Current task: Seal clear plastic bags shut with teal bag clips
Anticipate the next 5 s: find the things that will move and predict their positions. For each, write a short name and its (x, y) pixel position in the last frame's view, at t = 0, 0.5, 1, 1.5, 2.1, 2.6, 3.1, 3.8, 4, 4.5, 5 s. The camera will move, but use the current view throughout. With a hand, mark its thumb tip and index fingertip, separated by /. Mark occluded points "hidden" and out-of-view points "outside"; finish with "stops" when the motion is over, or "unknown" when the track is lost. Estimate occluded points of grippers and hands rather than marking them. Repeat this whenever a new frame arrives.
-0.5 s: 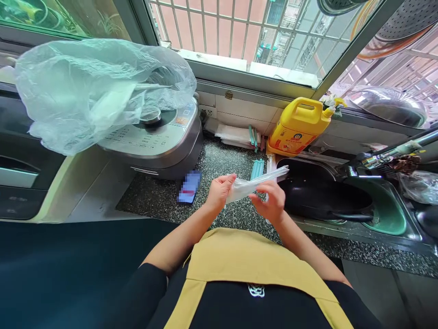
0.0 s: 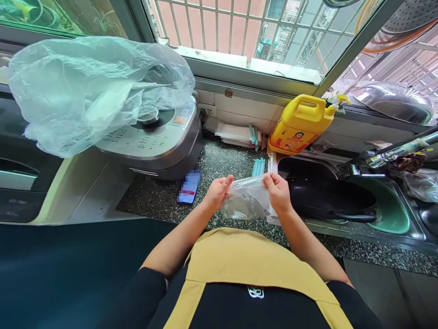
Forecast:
small clear plastic bag: (246, 196) (249, 193) (236, 193) (229, 191) (252, 179) (259, 176) (258, 177) (263, 176) (267, 179) (265, 171) (267, 170)
left hand: (233, 175)/(224, 189) (247, 182)/(243, 183) (244, 179)/(236, 185) (232, 181)/(225, 186) (236, 176)/(233, 165) (254, 154)/(247, 162) (245, 147)/(237, 151) (243, 160)/(239, 157) (253, 159)/(253, 155) (253, 155)/(250, 162) (243, 162)/(243, 160)
right hand: (262, 174)/(263, 184) (261, 169)/(262, 178) (256, 178)/(264, 163) (259, 162)/(256, 166) (273, 162)/(272, 167) (277, 175)/(280, 174) (281, 171)/(284, 176) (283, 166)/(286, 166) (279, 168)/(281, 170) (276, 173)/(278, 177) (287, 160)/(288, 163)

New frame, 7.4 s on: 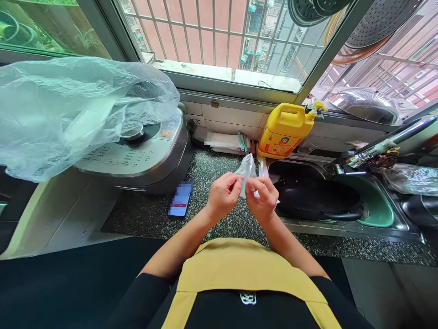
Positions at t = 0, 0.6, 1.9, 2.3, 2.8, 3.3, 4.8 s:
small clear plastic bag: (247, 170) (242, 167) (237, 204) (236, 196) (231, 194) (232, 204) (234, 203)
left hand: (241, 180)/(246, 186) (246, 182)/(244, 191) (227, 197)/(224, 200) (222, 200)/(230, 174) (231, 179)/(227, 185) (235, 181)/(234, 185) (214, 188)/(216, 185)
right hand: (248, 183)/(245, 182) (243, 184)/(241, 169) (244, 197)/(240, 183) (247, 184)/(253, 186) (249, 181)/(249, 177) (238, 184)/(243, 185) (241, 191)/(244, 197)

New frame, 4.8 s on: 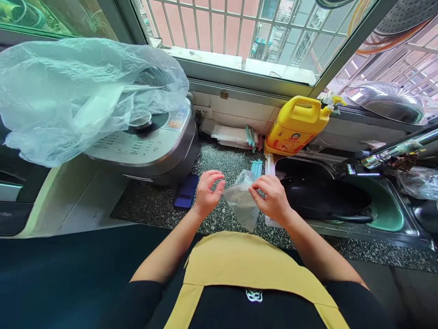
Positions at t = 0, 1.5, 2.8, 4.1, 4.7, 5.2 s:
small clear plastic bag: (242, 198) (241, 203) (239, 191) (243, 188) (254, 170) (263, 167)
left hand: (222, 182)/(223, 179) (244, 192)/(242, 195) (217, 185)/(216, 172) (248, 188)/(247, 189) (234, 214)/(226, 191) (240, 192)/(239, 189)
right hand: (250, 187)/(253, 194) (245, 191)/(245, 192) (251, 185)/(247, 185) (248, 187)/(250, 181) (278, 151)/(281, 158) (287, 152)/(290, 157)

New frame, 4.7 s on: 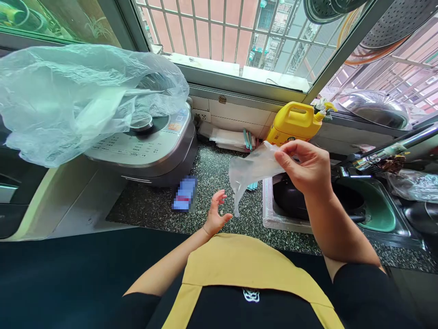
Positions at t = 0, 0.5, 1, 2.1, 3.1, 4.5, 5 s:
small clear plastic bag: (251, 169) (260, 168) (262, 176) (256, 187) (240, 191) (235, 177) (232, 171)
left hand: (232, 214)/(224, 192) (238, 192)/(236, 190) (236, 187)/(239, 189) (252, 196)/(251, 188) (253, 172)/(251, 172) (242, 158)/(237, 164) (233, 165)/(232, 168)
right hand: (273, 151)/(277, 158) (281, 152)/(285, 157) (289, 155)/(294, 161) (266, 163)/(270, 170) (246, 163)/(246, 153) (243, 179)/(246, 183) (252, 183)/(253, 174)

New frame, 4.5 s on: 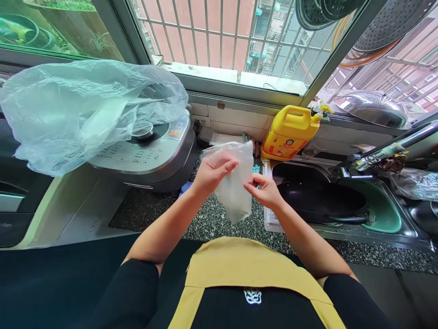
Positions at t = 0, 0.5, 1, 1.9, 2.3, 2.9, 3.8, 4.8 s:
small clear plastic bag: (234, 181) (231, 176) (227, 174) (245, 182) (243, 179) (237, 180) (237, 186) (245, 202)
left hand: (240, 162)/(235, 169) (231, 170)/(231, 173) (201, 202)/(195, 183) (246, 178)/(246, 180) (235, 171)/(236, 171) (223, 164)/(223, 165) (216, 173)/(216, 175) (231, 182)/(231, 178)
right hand: (242, 183)/(245, 187) (251, 187)/(252, 178) (257, 169)/(255, 173) (250, 176)/(249, 181) (248, 184)/(249, 180) (247, 195)/(242, 198) (254, 194)/(252, 192) (262, 195)/(261, 197)

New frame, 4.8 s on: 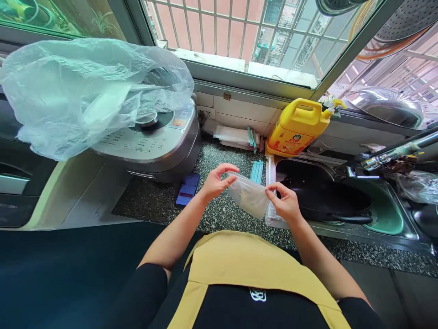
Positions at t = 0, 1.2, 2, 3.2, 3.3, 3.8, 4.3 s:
small clear plastic bag: (248, 196) (250, 188) (239, 178) (233, 191) (232, 189) stops
left hand: (236, 175)/(235, 172) (235, 174)/(233, 182) (232, 158)/(229, 163) (228, 174)/(222, 177) (227, 173)/(222, 175) (223, 169)/(217, 173) (223, 170)/(218, 173)
right hand: (266, 190)/(265, 192) (257, 178)/(259, 184) (260, 179)/(264, 181) (255, 184)/(254, 187) (254, 182)/(253, 182) (250, 182)/(250, 180) (257, 174)/(257, 174)

